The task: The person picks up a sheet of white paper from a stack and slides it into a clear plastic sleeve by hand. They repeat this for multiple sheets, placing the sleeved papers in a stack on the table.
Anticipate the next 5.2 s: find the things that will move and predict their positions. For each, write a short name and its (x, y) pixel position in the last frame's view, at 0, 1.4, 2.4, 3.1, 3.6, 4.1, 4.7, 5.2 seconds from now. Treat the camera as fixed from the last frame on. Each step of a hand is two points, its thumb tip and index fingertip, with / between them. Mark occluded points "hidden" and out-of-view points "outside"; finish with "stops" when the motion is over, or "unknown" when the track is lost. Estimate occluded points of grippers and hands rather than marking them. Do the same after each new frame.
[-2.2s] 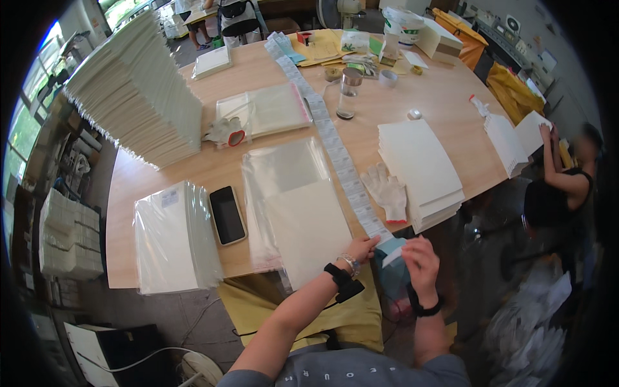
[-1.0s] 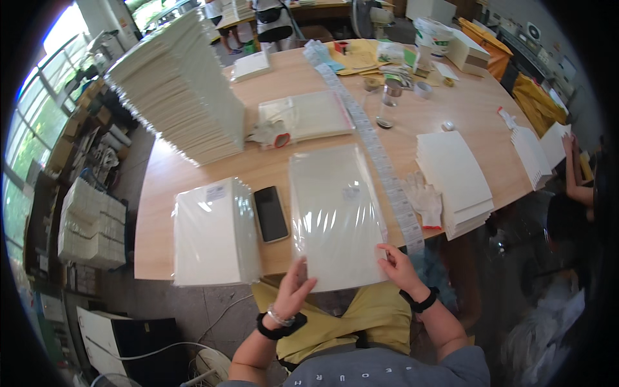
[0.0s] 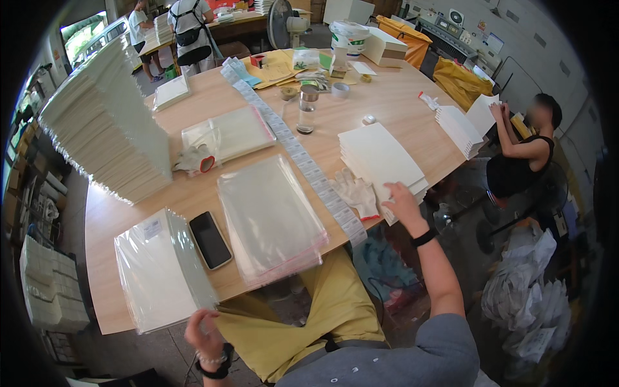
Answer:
white paper sheet: (381, 159) (326, 254) (314, 238) (293, 227) (291, 227) (294, 229) (291, 235) (293, 241)
clear plastic sleeve: (270, 216) (263, 212) (262, 215) (293, 229) (293, 230) (295, 232) (291, 235) (293, 241)
left hand: (206, 318)/(204, 312) (254, 236)/(246, 234) (289, 230)/(288, 224) (311, 284)/(311, 279) (283, 292)/(293, 289) (279, 298)/(282, 294) (284, 292)/(282, 290) (271, 287)/(278, 288)
right hand: (382, 204)/(383, 189) (369, 275)/(365, 272) (353, 270)/(349, 268) (315, 271)/(307, 266) (293, 297)/(292, 292) (399, 267)/(397, 263) (347, 257)/(349, 257) (347, 249)/(350, 246)

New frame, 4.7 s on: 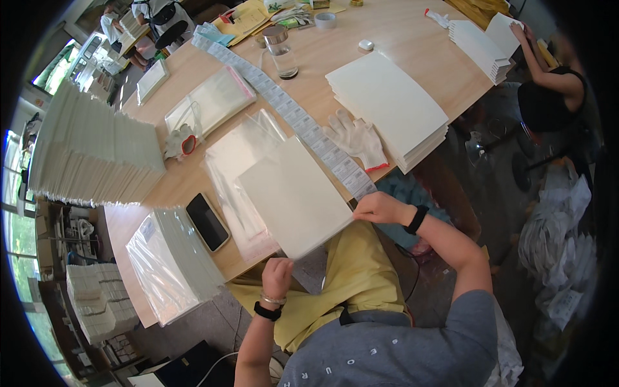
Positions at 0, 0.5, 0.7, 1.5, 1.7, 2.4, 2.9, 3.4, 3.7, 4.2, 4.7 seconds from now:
white paper sheet: (294, 196) (298, 203) (297, 203) (297, 203) (301, 202) (299, 206) (180, 232) (155, 272) stops
clear plastic sleeve: (294, 196) (298, 203) (297, 203) (297, 203) (301, 202) (299, 206) (180, 232) (155, 272) stops
white paper sheet: (385, 102) (385, 102) (385, 102) (385, 102) (385, 102) (385, 102) (385, 102) (385, 102) (385, 102) (387, 95) (372, 157)
clear plastic sleeve: (242, 169) (242, 169) (242, 169) (242, 169) (242, 169) (242, 169) (242, 169) (242, 169) (242, 169) (242, 169) (257, 180)
small white printed label: hidden hidden hidden (364, 188) (300, 166) (286, 168) (164, 179) (144, 234) stops
long strip of labels: (287, 108) (287, 108) (287, 108) (260, 103) (240, 100) stops
left hand: (293, 262)/(290, 260) (279, 257)/(288, 256) (285, 259)/(280, 255) (363, 195)/(359, 193) (311, 249)/(302, 237) (299, 262)/(295, 254) (190, 306)/(179, 294) (160, 317)/(145, 317) (204, 330)/(202, 320) (274, 243)/(269, 231) (282, 218)/(275, 215)
right hand: (357, 218)/(361, 217) (358, 207)/(362, 203) (374, 188)/(377, 185) (366, 179)/(364, 173) (307, 154)/(305, 152) (328, 170)/(332, 164) (245, 250)/(234, 235) (204, 271)/(194, 262) (372, 176)/(368, 179) (432, 128)/(423, 133) (427, 183)/(420, 176)

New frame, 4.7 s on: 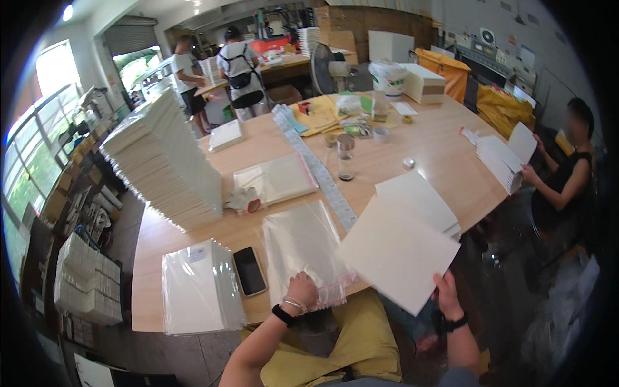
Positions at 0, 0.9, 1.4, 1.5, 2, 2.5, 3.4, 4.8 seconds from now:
white paper sheet: (399, 250) (358, 287) (345, 286) (350, 289) (343, 289) (335, 278) (327, 267) (327, 278)
clear plastic sleeve: (306, 252) (302, 255) (301, 253) (304, 253) (303, 254) (335, 278) (327, 267) (327, 278)
left hand: (314, 288)/(308, 285) (301, 277)/(303, 277) (335, 282)/(336, 277) (331, 285)/(335, 280) (318, 286)/(320, 283) (341, 324)/(343, 319) (307, 324)/(318, 326) (301, 320)/(307, 324)
right hand: (436, 273)/(432, 268) (394, 303)/(390, 299) (385, 310)/(380, 307) (387, 313)/(381, 311) (379, 312)/(374, 310) (352, 317)/(348, 313) (316, 330)/(319, 329) (374, 293)/(376, 289)

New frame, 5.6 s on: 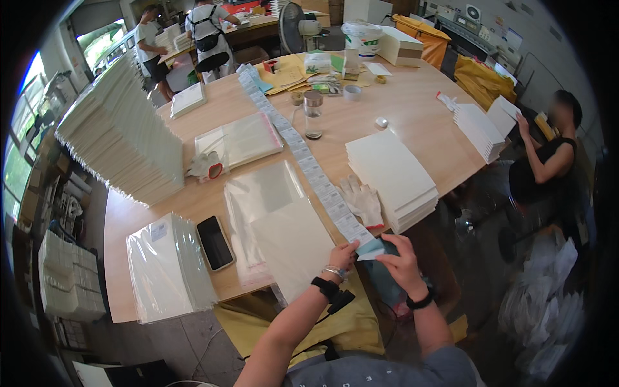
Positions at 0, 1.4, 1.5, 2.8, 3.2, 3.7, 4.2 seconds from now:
white paper sheet: (295, 247) (205, 247) (188, 248) (159, 266) stops
clear plastic sleeve: (295, 247) (205, 247) (188, 248) (159, 266) stops
white paper sheet: (390, 168) (390, 168) (390, 168) (394, 162) (383, 202) (326, 257) (317, 255)
clear plastic sleeve: (261, 205) (261, 205) (261, 205) (261, 205) (270, 217) (265, 216) (270, 218)
small white printed label: (370, 254) (206, 195) (188, 196) (158, 228) stops
left hand: (359, 240)/(355, 251) (184, 304)/(175, 288) (165, 303)/(156, 287) (272, 257)/(268, 241) (263, 240)/(264, 237) (262, 234)/(263, 235) (305, 246)/(311, 242)
right hand: (383, 255)/(381, 251) (259, 277)/(251, 259) (238, 277)/(229, 258) (435, 184)/(422, 194) (415, 235)/(411, 228) (366, 281)/(365, 279) (353, 286)/(350, 284)

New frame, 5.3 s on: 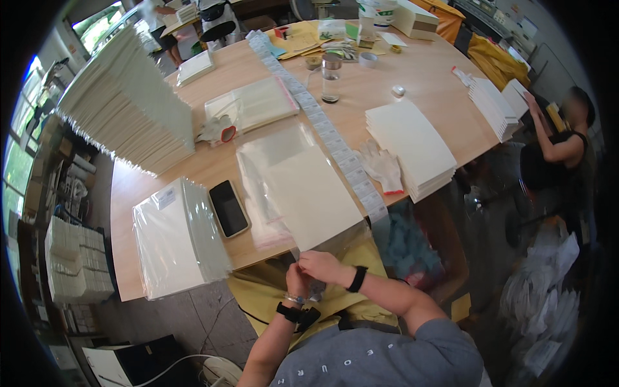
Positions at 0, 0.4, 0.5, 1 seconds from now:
white paper sheet: (311, 197) (311, 200) (311, 200) (311, 210)
left hand: (295, 263)/(304, 261) (289, 269)/(289, 261) (290, 266)/(290, 254) (297, 265)/(295, 263)
right hand: (306, 272)/(308, 269) (421, 248)/(420, 245) (400, 244)/(399, 237) (363, 233)/(365, 233)

